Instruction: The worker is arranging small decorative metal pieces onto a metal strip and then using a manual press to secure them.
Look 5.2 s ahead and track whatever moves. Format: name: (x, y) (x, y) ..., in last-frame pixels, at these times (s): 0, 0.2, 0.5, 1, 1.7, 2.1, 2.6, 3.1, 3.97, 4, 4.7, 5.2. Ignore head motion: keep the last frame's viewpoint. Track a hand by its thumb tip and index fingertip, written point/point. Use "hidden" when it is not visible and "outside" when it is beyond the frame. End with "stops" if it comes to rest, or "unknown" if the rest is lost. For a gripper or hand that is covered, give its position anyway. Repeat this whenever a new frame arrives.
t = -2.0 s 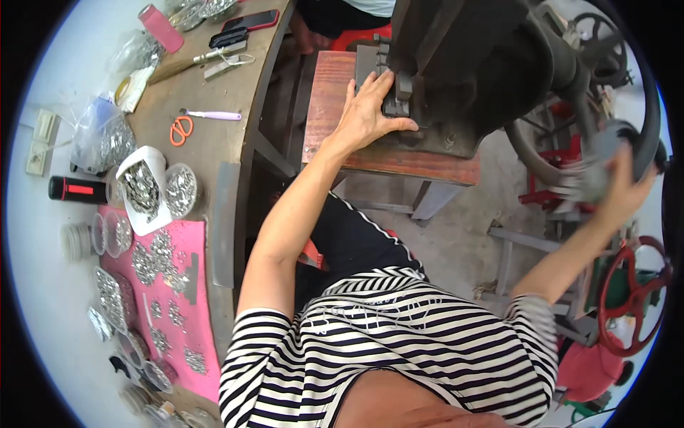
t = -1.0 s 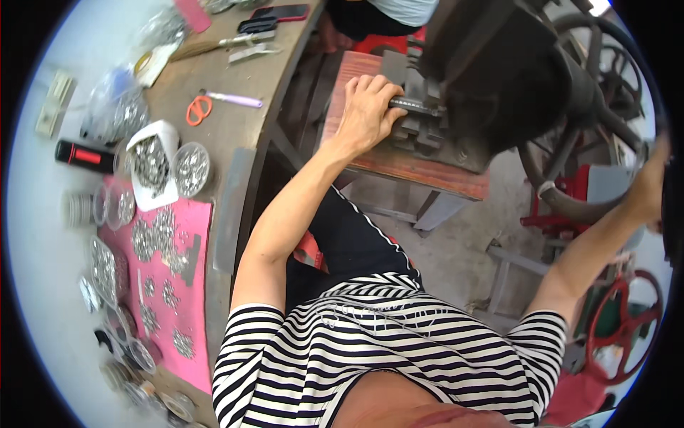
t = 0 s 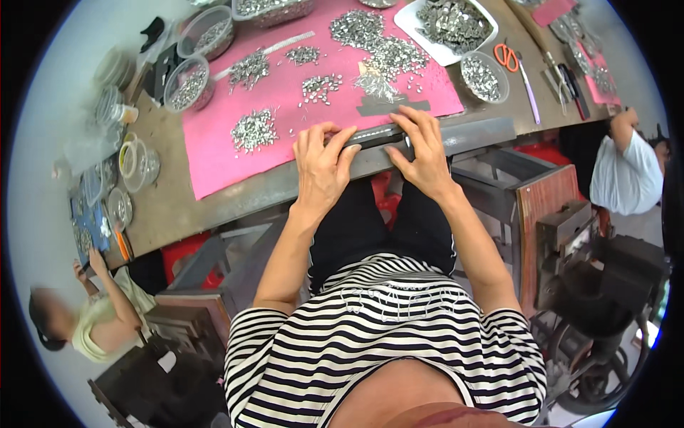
dark hinged metal jig strip: (373, 137) (372, 130) (374, 135) (339, 148) (351, 140) (355, 143) (355, 143) (355, 143) (350, 144) (351, 143) (357, 140) (357, 140)
left hand: (356, 149)/(352, 130) (357, 141)/(357, 122) (361, 148)/(362, 131) (270, 176)/(279, 166) (348, 153)/(334, 130) (392, 100)/(389, 94) (405, 86)/(401, 82) (369, 124)/(366, 119) (365, 127)/(367, 118) (368, 127)/(368, 117) (340, 138)/(345, 130) (337, 140)/(344, 132)
right hand: (393, 148)/(394, 116) (392, 143)/(402, 110) (390, 140)/(402, 106) (388, 138)/(397, 113) (391, 130)/(383, 121) (440, 65)/(432, 54) (437, 97)/(431, 91) (420, 94)/(423, 91) (393, 124)/(392, 117) (400, 118)/(399, 112) (422, 85)/(427, 83) (422, 89)/(419, 83)

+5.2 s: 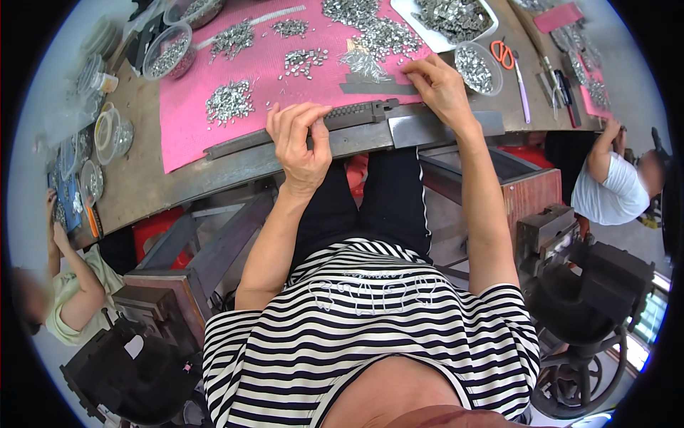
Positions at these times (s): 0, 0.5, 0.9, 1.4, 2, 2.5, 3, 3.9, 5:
dark hinged metal jig strip: (338, 117) (325, 122) (327, 122) (325, 121) (303, 126) stops
right hand: (412, 74)/(408, 68) (365, 110)/(368, 104) (361, 112)/(362, 108) (357, 109)/(358, 99) (352, 100)/(351, 96) (277, 98)/(277, 93) (331, 110)/(330, 104) (271, 89)/(261, 86) (266, 92)/(266, 85)

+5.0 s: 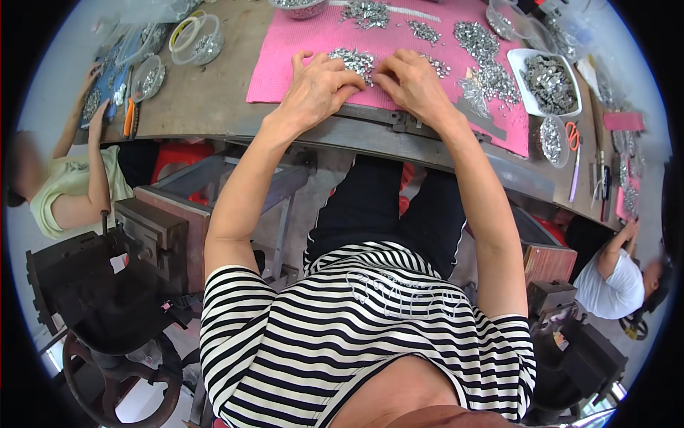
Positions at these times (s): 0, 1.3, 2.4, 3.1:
left hand: (355, 89)/(358, 83) (420, 124)/(423, 118) (314, 80)/(310, 74) (327, 80)/(325, 76)
right hand: (380, 75)/(382, 70) (438, 126)/(442, 121) (375, 66)/(377, 63) (447, 127)/(450, 122)

